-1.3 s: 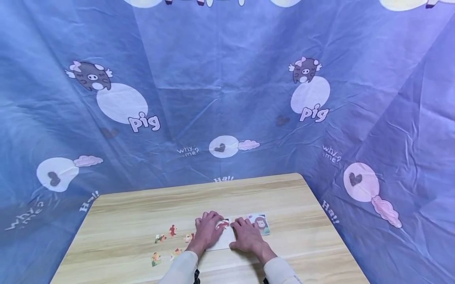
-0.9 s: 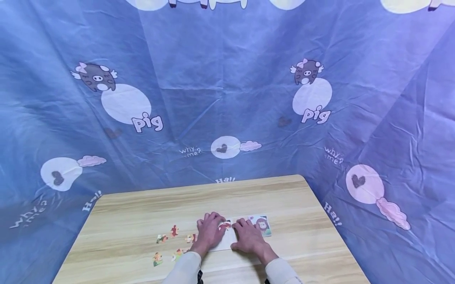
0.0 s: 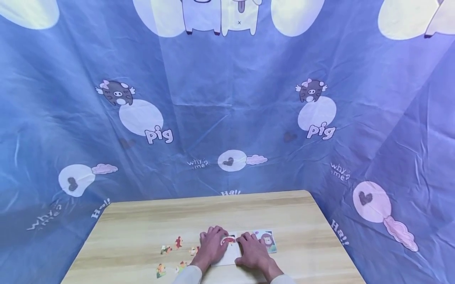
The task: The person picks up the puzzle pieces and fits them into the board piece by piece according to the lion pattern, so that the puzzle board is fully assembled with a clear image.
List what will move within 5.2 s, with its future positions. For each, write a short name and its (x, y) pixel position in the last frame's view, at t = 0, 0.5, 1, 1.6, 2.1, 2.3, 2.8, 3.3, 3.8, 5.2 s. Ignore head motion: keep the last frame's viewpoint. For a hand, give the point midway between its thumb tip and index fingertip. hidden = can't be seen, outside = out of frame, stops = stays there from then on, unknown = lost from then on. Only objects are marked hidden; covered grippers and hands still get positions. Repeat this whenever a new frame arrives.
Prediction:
puzzle piece with dark green leaves and lion tail: (166, 249) (166, 249) (166, 249) (166, 249) (166, 249) (166, 249) (166, 249) (166, 244) (165, 245) (181, 244)
left hand: (233, 240) (219, 245) (192, 250) (177, 247) (169, 250) (167, 250) (166, 246) (165, 247) (165, 247) (180, 244)

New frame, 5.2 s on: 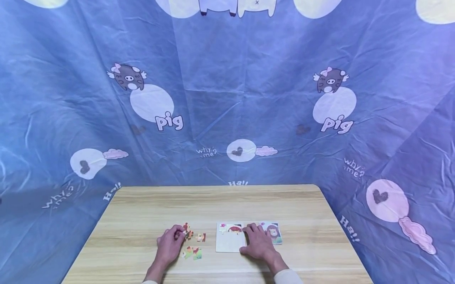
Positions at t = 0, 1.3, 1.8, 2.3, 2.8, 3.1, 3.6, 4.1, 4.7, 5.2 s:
puzzle piece with dark green leaves and lion tail: (188, 234) (207, 233) (213, 235) (219, 232) stops
left hand: (188, 235) (206, 234) (213, 234) (219, 232) (222, 232) (222, 231) (223, 233) (222, 234) (212, 231) (205, 229)

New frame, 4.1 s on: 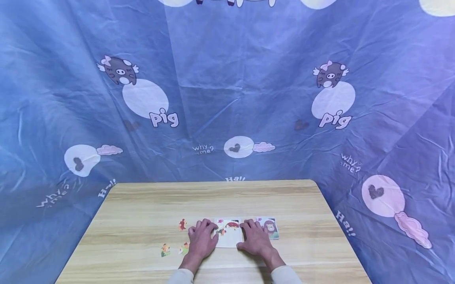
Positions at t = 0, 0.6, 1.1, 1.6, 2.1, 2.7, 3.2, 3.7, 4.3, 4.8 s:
left hand: (222, 234) (212, 231) (204, 229) (196, 228) (189, 226) (185, 226) (184, 230) (185, 230) (184, 227) (187, 226)

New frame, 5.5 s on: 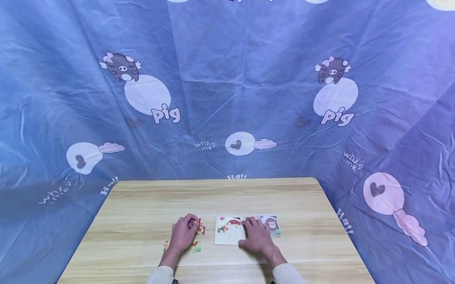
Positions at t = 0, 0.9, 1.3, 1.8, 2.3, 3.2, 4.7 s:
red lion mane puzzle piece: (197, 224) (215, 227) (221, 228) (226, 227) stops
left hand: (201, 225) (218, 228) (223, 228) (229, 227) (231, 226) (233, 230) (210, 229)

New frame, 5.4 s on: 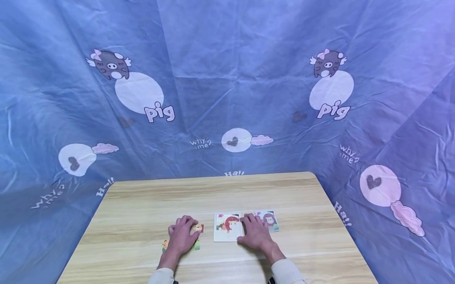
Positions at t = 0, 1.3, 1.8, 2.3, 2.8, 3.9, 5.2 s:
lion face puzzle piece: (198, 228) (201, 229) (215, 228) (227, 227) (233, 225) stops
left hand: (201, 230) (202, 229) (217, 229) (228, 227) (235, 227) stops

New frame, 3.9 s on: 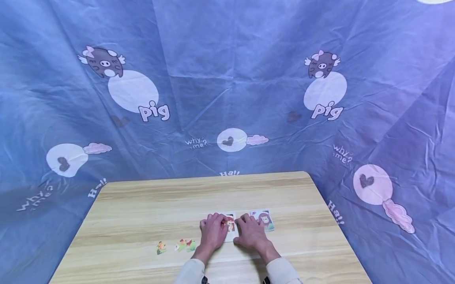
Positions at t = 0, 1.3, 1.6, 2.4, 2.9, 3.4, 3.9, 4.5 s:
left hand: (231, 226) (233, 226) (233, 227) (218, 231) (208, 232) (190, 237) (175, 244) (169, 247)

